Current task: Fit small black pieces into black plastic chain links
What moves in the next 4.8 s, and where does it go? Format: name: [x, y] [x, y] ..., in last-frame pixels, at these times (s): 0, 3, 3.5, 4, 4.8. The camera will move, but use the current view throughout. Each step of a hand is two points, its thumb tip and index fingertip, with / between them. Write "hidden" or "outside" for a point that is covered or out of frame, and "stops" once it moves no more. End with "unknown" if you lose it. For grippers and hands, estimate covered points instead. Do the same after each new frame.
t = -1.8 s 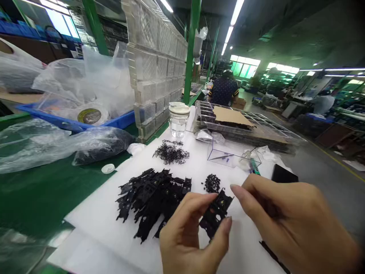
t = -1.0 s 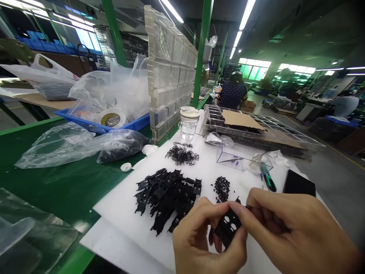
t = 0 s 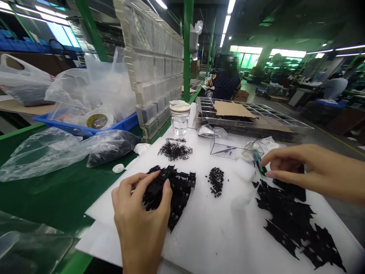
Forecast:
right hand: [264, 167]/[263, 170] [229, 168]/[226, 172] [227, 170]/[226, 176] [228, 174]/[226, 179] [233, 173]/[232, 179]

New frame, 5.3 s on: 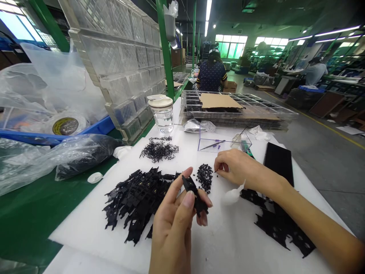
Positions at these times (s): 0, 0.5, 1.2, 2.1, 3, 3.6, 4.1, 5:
black plastic chain link: [195, 196] [194, 195] [199, 192] [198, 195] [195, 208] [191, 208] [196, 222] [183, 216]
small black piece: hidden hidden [206, 176] [207, 196] [197, 199] [191, 199] [194, 207] hidden
left hand: [194, 184]/[189, 171] [189, 184]/[189, 171] [191, 185]/[200, 192] [190, 192]/[193, 190] [189, 201]/[194, 203] [190, 205]/[190, 205] [192, 215]/[192, 213] [171, 202]/[182, 205]
right hand: [221, 170]/[218, 175] [219, 168]/[216, 175] [206, 181]/[207, 179] [211, 195]/[212, 206] [204, 197]/[200, 208] [202, 197]/[205, 223] [199, 207]/[201, 214] unknown

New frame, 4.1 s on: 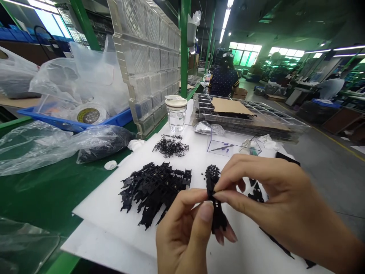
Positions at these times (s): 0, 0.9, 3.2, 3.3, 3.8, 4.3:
black plastic chain link: [216, 205] [201, 201] hidden hidden hidden hidden
left hand: [213, 198]/[210, 199] [192, 188]/[199, 193] unknown

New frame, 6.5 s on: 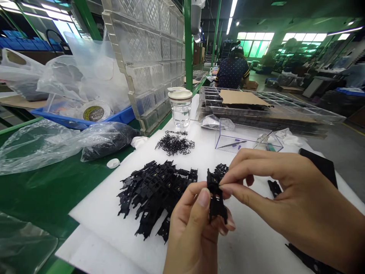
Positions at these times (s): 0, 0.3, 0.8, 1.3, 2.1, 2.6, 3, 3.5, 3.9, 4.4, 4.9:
black plastic chain link: [216, 196] [217, 196] [217, 196] [215, 195] [215, 194] [216, 196] [217, 197] [218, 199] [218, 205] [225, 209] [220, 240]
left hand: [207, 185]/[217, 191] [209, 184]/[217, 190] [208, 184]/[217, 191] [211, 183]/[215, 192] [206, 183]/[217, 194] [210, 182]/[222, 195] [207, 182]/[219, 195] [207, 183]/[224, 197] [207, 186]/[226, 203] [217, 220]/[217, 221] [225, 225]/[226, 222]
right hand: [226, 186]/[224, 199] [229, 183]/[227, 197] [228, 185]/[224, 199] [223, 184]/[222, 198] [223, 185]/[221, 197] [213, 173]/[204, 174] [213, 178]/[204, 186] [212, 183]/[201, 180] [214, 183]/[221, 204] [220, 170]/[240, 222] [211, 193]/[229, 245]

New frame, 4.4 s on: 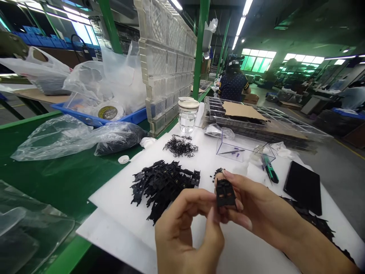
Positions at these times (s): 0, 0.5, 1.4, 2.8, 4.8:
black plastic chain link: [225, 195] [221, 215] [217, 212] [217, 206] [227, 193]
left hand: [219, 203]/[219, 201] [225, 207]/[226, 201] [220, 207]/[227, 200] [221, 205]/[230, 195] [225, 190]/[229, 190]
right hand: [223, 167]/[235, 206] [216, 183]/[227, 221] [214, 179]/[227, 206] [215, 183]/[228, 199] unknown

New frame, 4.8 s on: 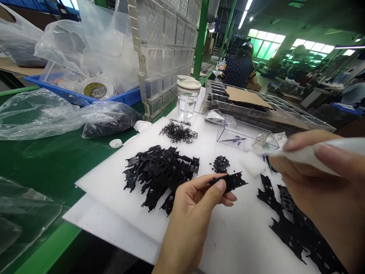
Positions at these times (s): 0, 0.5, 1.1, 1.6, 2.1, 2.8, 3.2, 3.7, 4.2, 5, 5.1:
black plastic chain link: [229, 182] [228, 181] [230, 186] [231, 185] [230, 186] [231, 185] [229, 185] [228, 183] [209, 171] [205, 169] [207, 168]
white glue bottle with nozzle: hidden hidden [305, 166] hidden [305, 165] [304, 165] [301, 166] [307, 165] [270, 179] [235, 192] [235, 192]
left hand: [228, 179]/[231, 178] [228, 179]/[232, 177] [230, 183]/[232, 182] [229, 182]/[234, 182] [230, 182]/[234, 182] [230, 181]/[234, 182] [229, 181]/[235, 185] [227, 180]/[232, 181] [211, 170]/[212, 165] [209, 168]/[206, 163] [209, 169]/[207, 164]

